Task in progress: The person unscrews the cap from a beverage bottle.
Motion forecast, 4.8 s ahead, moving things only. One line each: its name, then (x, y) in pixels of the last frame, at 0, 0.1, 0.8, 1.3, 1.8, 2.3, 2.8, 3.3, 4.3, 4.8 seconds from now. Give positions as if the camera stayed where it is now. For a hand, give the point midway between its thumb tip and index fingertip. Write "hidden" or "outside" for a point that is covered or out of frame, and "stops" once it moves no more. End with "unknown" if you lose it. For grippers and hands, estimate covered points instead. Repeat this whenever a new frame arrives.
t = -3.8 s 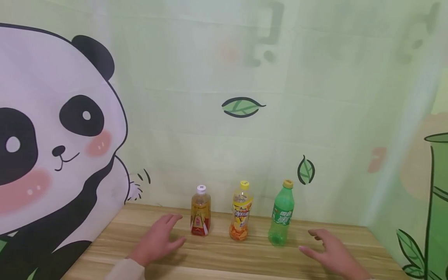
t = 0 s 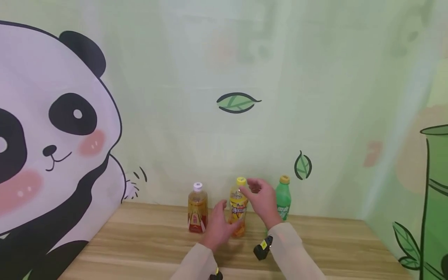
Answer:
clear bottle with yellow-orange label: (239, 209) (239, 209) (238, 209) (239, 209) (239, 209) (239, 209) (239, 210) (240, 213) (243, 228) (244, 240)
yellow bottle cap: (242, 181) (242, 181) (241, 180) (241, 180) (241, 180) (242, 180) (242, 181) (244, 182) (246, 191) (248, 200)
left hand: (231, 203) (232, 203) (238, 201) (239, 200) (239, 201) (239, 201) (240, 202) (243, 206) (249, 219) (251, 227)
right hand: (239, 180) (239, 179) (236, 175) (236, 177) (235, 176) (234, 176) (235, 177) (237, 178) (237, 188) (238, 196)

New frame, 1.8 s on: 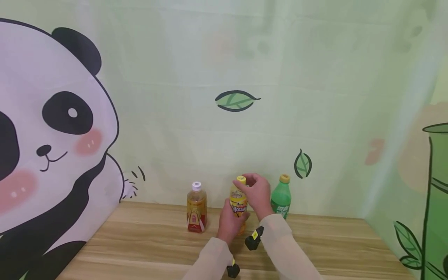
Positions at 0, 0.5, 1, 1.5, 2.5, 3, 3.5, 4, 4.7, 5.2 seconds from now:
clear bottle with yellow-orange label: (239, 208) (238, 208) (238, 209) (240, 213) (242, 229) (243, 241) (244, 246) stops
yellow bottle cap: (241, 180) (241, 180) (241, 180) (243, 182) (246, 191) (247, 200) (247, 204) (246, 207) stops
left hand: (239, 200) (238, 200) (239, 201) (243, 205) (248, 219) (250, 227) (251, 233) stops
right hand: (234, 175) (234, 176) (234, 176) (236, 177) (237, 188) (238, 196) (237, 201) stops

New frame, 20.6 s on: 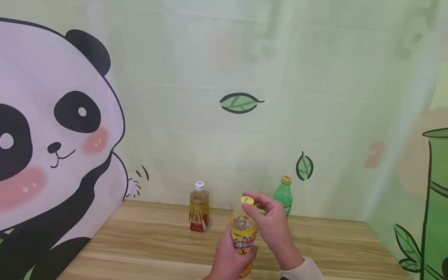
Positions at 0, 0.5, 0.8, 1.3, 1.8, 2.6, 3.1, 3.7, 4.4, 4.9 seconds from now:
clear bottle with yellow-orange label: (244, 240) (244, 239) (244, 239) (243, 239) (243, 239) (243, 240) (243, 240) (238, 231) (240, 216) (238, 211)
yellow bottle cap: (247, 201) (247, 202) (246, 201) (246, 200) (246, 200) (246, 201) (246, 200) (249, 202) (249, 227) (245, 238)
left hand: (247, 226) (247, 226) (247, 227) (247, 227) (247, 227) (247, 228) (246, 228) (243, 220) (241, 207) (241, 203)
right hand: (238, 194) (238, 195) (238, 195) (237, 193) (238, 191) (237, 196) (238, 194) (242, 197) (242, 220) (238, 232)

